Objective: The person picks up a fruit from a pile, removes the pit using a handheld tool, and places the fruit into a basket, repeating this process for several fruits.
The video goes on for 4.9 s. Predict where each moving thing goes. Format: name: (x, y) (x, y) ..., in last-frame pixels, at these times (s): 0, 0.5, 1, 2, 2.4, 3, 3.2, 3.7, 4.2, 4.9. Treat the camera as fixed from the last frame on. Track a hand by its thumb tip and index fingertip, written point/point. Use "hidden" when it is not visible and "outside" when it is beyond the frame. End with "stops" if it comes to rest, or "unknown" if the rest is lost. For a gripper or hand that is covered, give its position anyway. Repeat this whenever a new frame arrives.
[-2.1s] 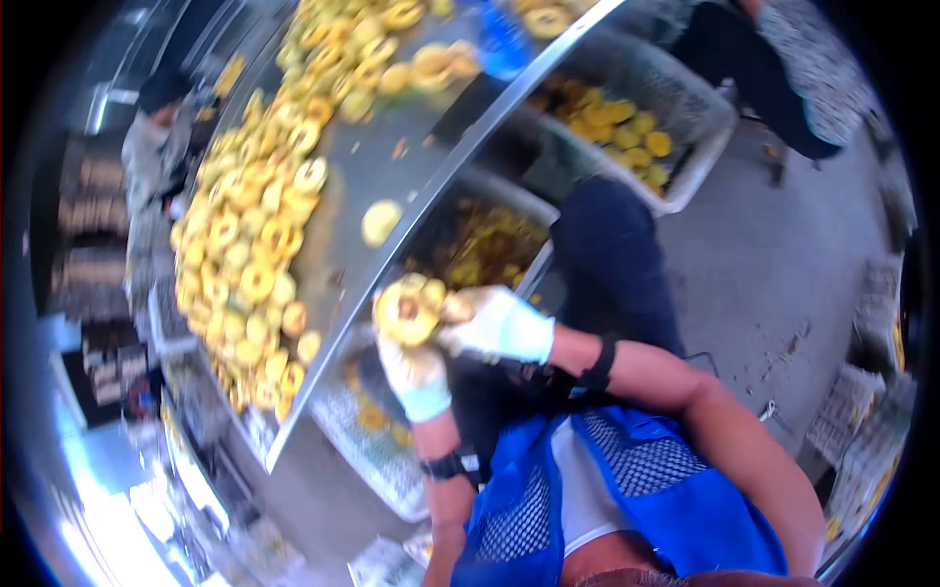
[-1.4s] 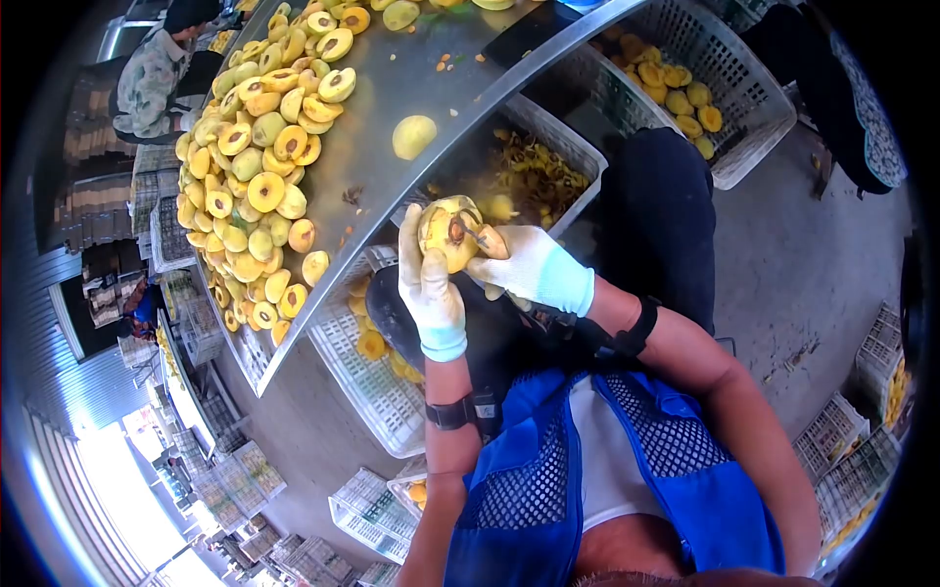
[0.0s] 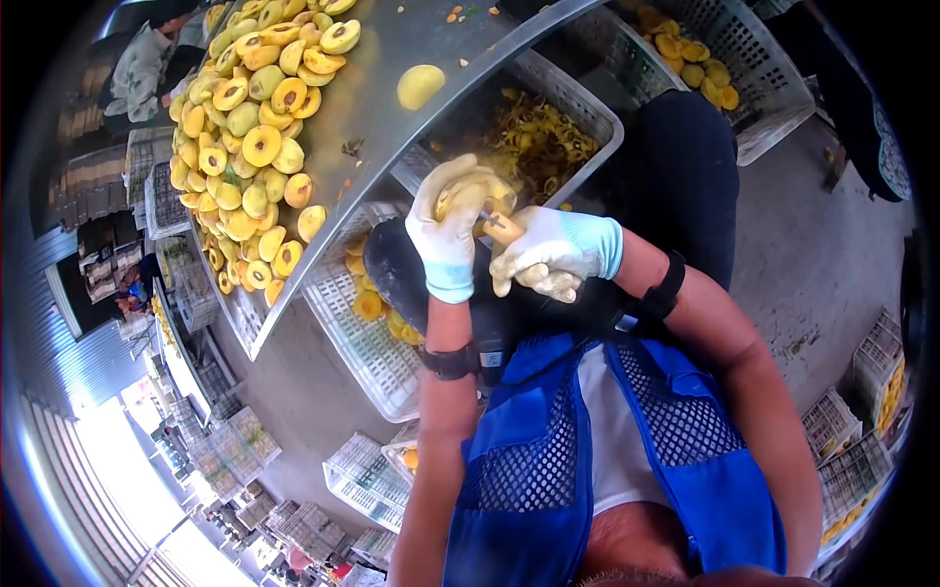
wooden-handled pitting tool: (499, 226) (491, 230) (499, 193) (496, 173) (492, 179) (505, 192) (504, 198) (503, 215) (495, 220) (489, 215)
yellow peach half: (473, 198) (479, 194) (358, 242) hidden hidden hidden hidden hidden hidden hidden
yellow peach half: (420, 87) (420, 87) (420, 87) (377, 99) (456, 160) (470, 170) (471, 176) (472, 192) (477, 202) (460, 198)
left hand: (479, 188)/(471, 162) (437, 198)/(450, 155) (327, 233)/(322, 215) (334, 111)/(358, 80) (415, 150)/(433, 124) (502, 177)/(446, 134) (494, 186)/(448, 144) (493, 195)/(467, 160) (458, 166)/(464, 166) (412, 204)/(430, 162)
right hand: (497, 271)/(509, 287) (489, 274)/(500, 293) (486, 232)/(489, 257) (476, 208)/(482, 215) (478, 208)/(488, 215) (492, 223)/(507, 240) (494, 222)/(500, 231) (506, 232)/(511, 232) (499, 245)/(504, 245) (490, 229)/(495, 223)

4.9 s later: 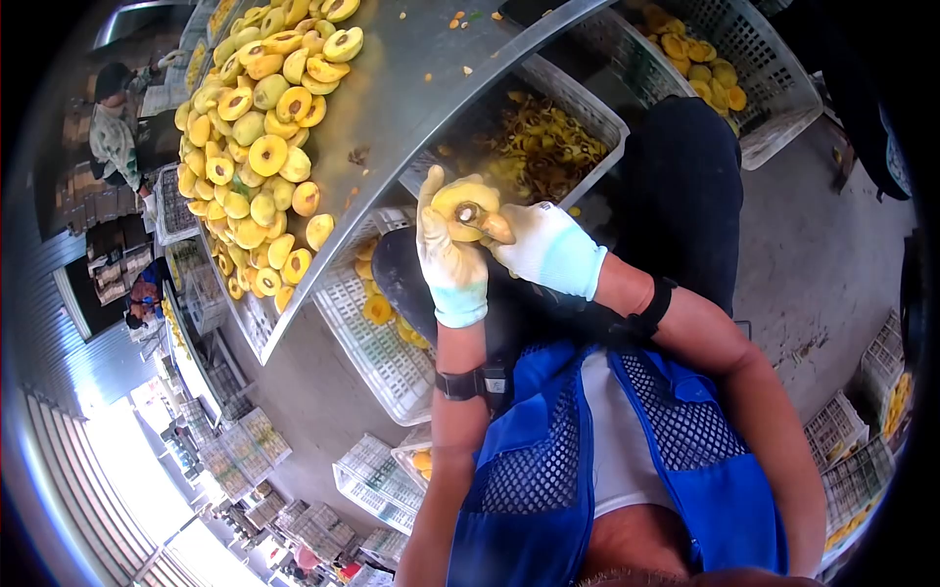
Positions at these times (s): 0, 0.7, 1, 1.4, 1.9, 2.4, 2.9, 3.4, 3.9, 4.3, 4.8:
wooden-handled pitting tool: (495, 226) (506, 240) (495, 242) (499, 246) (501, 249) (497, 252) (497, 217) (489, 206) (492, 206) stops
yellow peach half: (466, 210) (476, 217) (471, 224) (490, 226) (491, 228) (481, 227) hidden hidden hidden hidden hidden
yellow peach half: (320, 230) (320, 230) (320, 230) (320, 230) (320, 230) (320, 230) (320, 230) (325, 224) (440, 200) (445, 201) (469, 197)
left hand: (417, 217)/(435, 173) (498, 218)/(478, 186) (442, 212)/(457, 185) (487, 204)/(498, 195) (483, 209)/(501, 199) (454, 199)/(476, 190) (327, 246)/(309, 243) (319, 207)/(304, 209) (384, 196)/(416, 160) (395, 183)/(418, 165) (433, 173)/(446, 160)
right hand: (496, 240)/(501, 234) (514, 259)/(517, 263) (509, 272)/(514, 277) (508, 289)/(518, 295) (504, 291)/(519, 300) (502, 296)/(515, 301) (483, 256)/(496, 257) (477, 242)/(488, 244) (481, 240)/(491, 239) (477, 246)/(487, 247) (483, 237)/(498, 250)

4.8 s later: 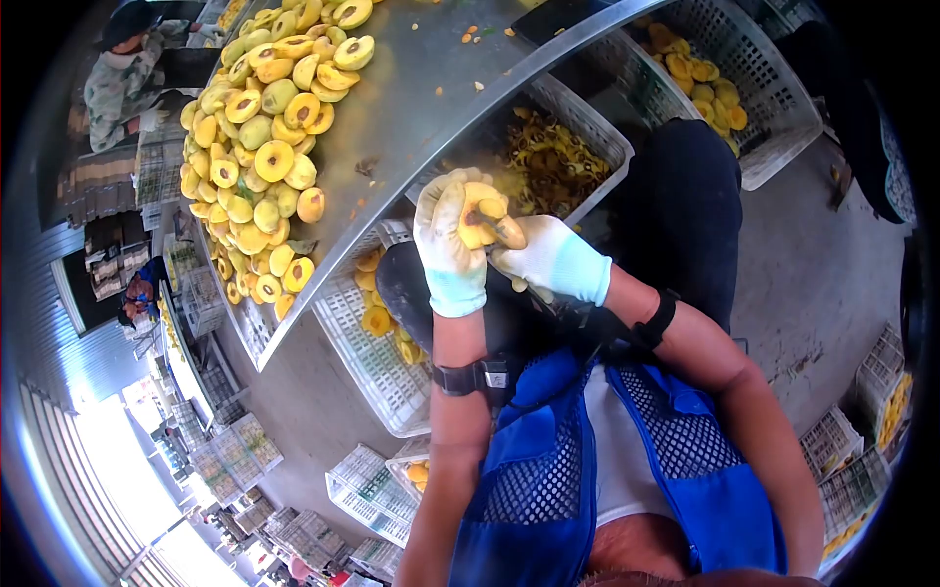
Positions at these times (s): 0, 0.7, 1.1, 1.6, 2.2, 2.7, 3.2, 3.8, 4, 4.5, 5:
wooden-handled pitting tool: (505, 229) (505, 229) (509, 229) (509, 230) (506, 235) (500, 237) (504, 246) (502, 259) (512, 214) (502, 210) (492, 232)
yellow peach half: (479, 214) (488, 232) (476, 225) (489, 240) (488, 237) (463, 224) (485, 220) (480, 226) (363, 265) hidden hidden
left hand: (445, 189)/(458, 176) (482, 200)/(480, 189) (497, 209)/(489, 188) (494, 215)/(490, 201) (486, 220)/(484, 212) (422, 208)/(437, 183) (450, 204)/(462, 187) (421, 208)/(457, 185) (345, 246)/(343, 232) (326, 198)/(300, 195) (291, 216)/(302, 187)
right hand: (491, 255)/(506, 267) (499, 253)/(509, 256) (502, 245)/(513, 257) (514, 243)/(526, 240) (518, 247)/(528, 243) (500, 266)/(511, 273) (502, 286)/(516, 295) (502, 298)/(499, 322) (497, 248)/(498, 276) (483, 244)/(483, 249) (479, 266)/(481, 265)

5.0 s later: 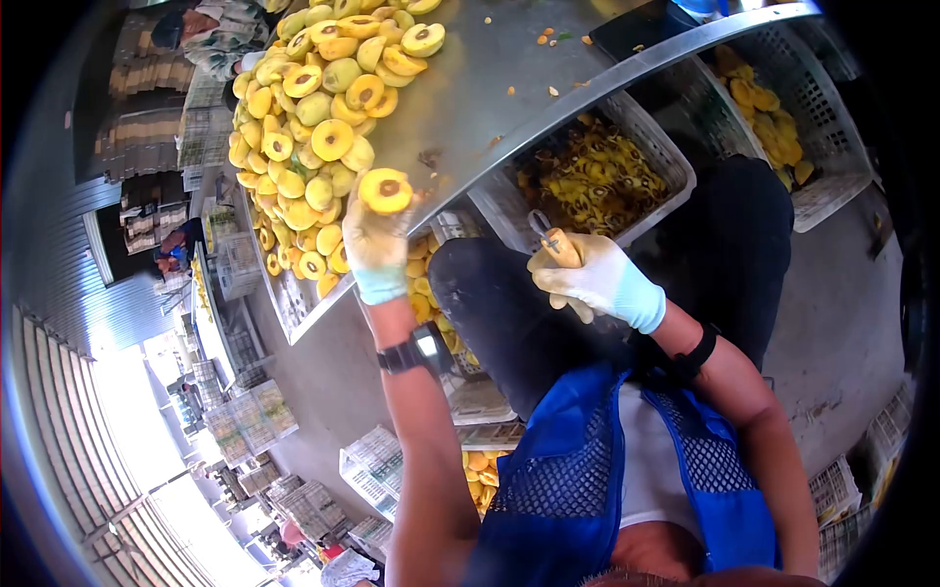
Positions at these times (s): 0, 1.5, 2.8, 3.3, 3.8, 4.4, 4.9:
wooden-handled pitting tool: (557, 245) (571, 263) (575, 276) (571, 277) (574, 248) (553, 257) (558, 247)
orange-blushed peach half: (385, 191) (543, 237) (565, 251) (566, 245) (417, 285) hidden hidden
yellow peach half: (347, 256) (347, 256) (347, 256) (347, 256) (347, 256) (360, 237) (479, 205)
left hand: (350, 201)/(363, 171) (534, 236)/(521, 198) (551, 213)/(570, 222) (517, 211)/(558, 217) (397, 262)/(399, 252) (366, 233)/(343, 237) (487, 206)/(461, 171)
right hand: (541, 278)/(542, 275) (560, 303)/(574, 315) (563, 323)/(572, 334) (564, 325)/(568, 339) (555, 290)/(557, 308) (533, 293)/(540, 304) (540, 277)/(548, 279)

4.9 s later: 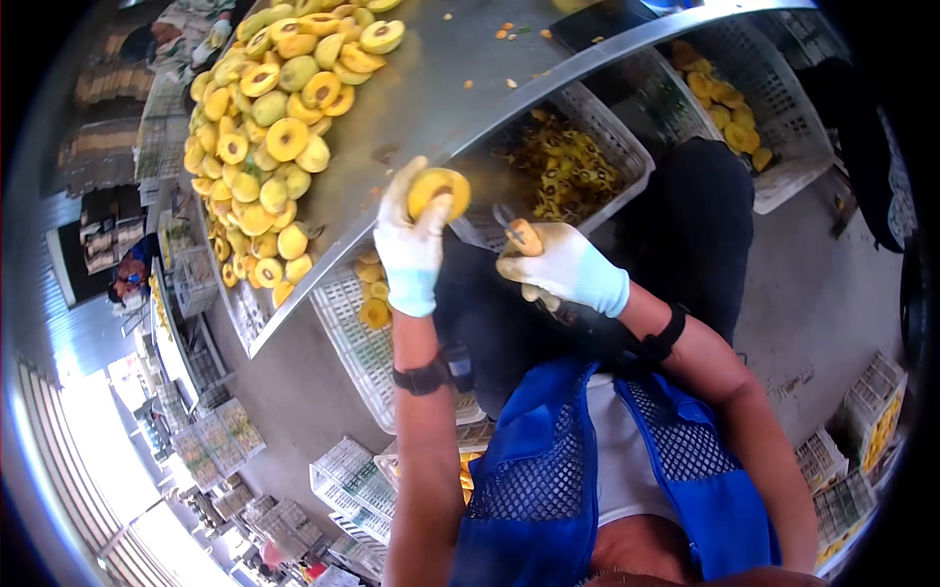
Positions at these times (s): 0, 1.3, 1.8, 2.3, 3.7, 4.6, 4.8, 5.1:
wooden-handled pitting tool: (520, 235) (533, 262) (523, 271) (523, 239) (518, 239) (518, 267) (519, 272) (519, 278)
yellow peach half: (438, 195) (507, 236) (520, 249) (350, 282) hidden hidden hidden hidden
yellow peach half: (292, 241) (292, 241) (292, 241) (292, 241) (479, 220) (507, 240) (510, 245) (513, 247)
left hand: (445, 196)/(419, 163) (532, 245)/(511, 203) (502, 217)/(523, 213) (334, 267)/(321, 252) (479, 236)/(451, 205) (492, 210)/(499, 199) (499, 211)/(512, 206) (486, 218)/(505, 207)
right hand: (503, 266)/(511, 268) (527, 303)/(533, 309) (519, 317)/(530, 329) (505, 278)/(511, 296) (503, 265)/(509, 269) (511, 310)/(525, 324) (513, 316)/(526, 331) (514, 321)/(532, 332)

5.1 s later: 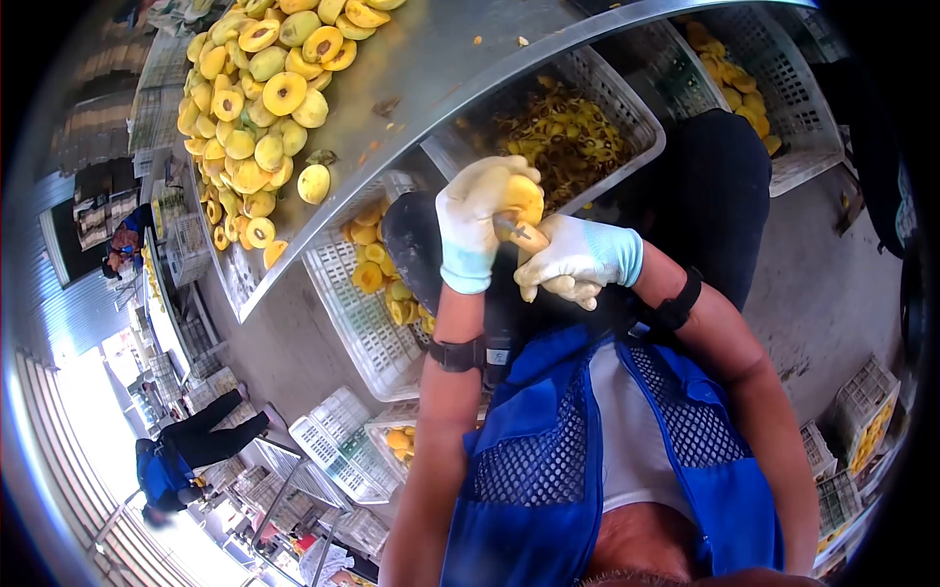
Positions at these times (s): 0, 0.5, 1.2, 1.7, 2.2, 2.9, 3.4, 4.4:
wooden-handled pitting tool: (526, 235) (519, 239) (527, 188) (523, 198) (523, 199) (532, 196) (530, 207) (529, 232)
yellow peach half: (313, 183) (313, 183) (313, 183) (298, 171) (475, 174) (499, 177) (497, 182) (512, 217)
left hand: (493, 169)/(514, 161) (484, 168)/(509, 161) (312, 201)/(297, 196) (282, 185)/(285, 159) (457, 206)/(450, 139) (538, 194)/(485, 138) (529, 192)/(483, 145) (519, 184)/(529, 182)
right hand: (519, 280)/(537, 293) (513, 285)/(529, 298) (505, 222)/(507, 248) (500, 232)/(504, 245) (504, 236)/(515, 239) (522, 216)/(530, 235) (525, 242)/(523, 233) (534, 279)/(545, 285)

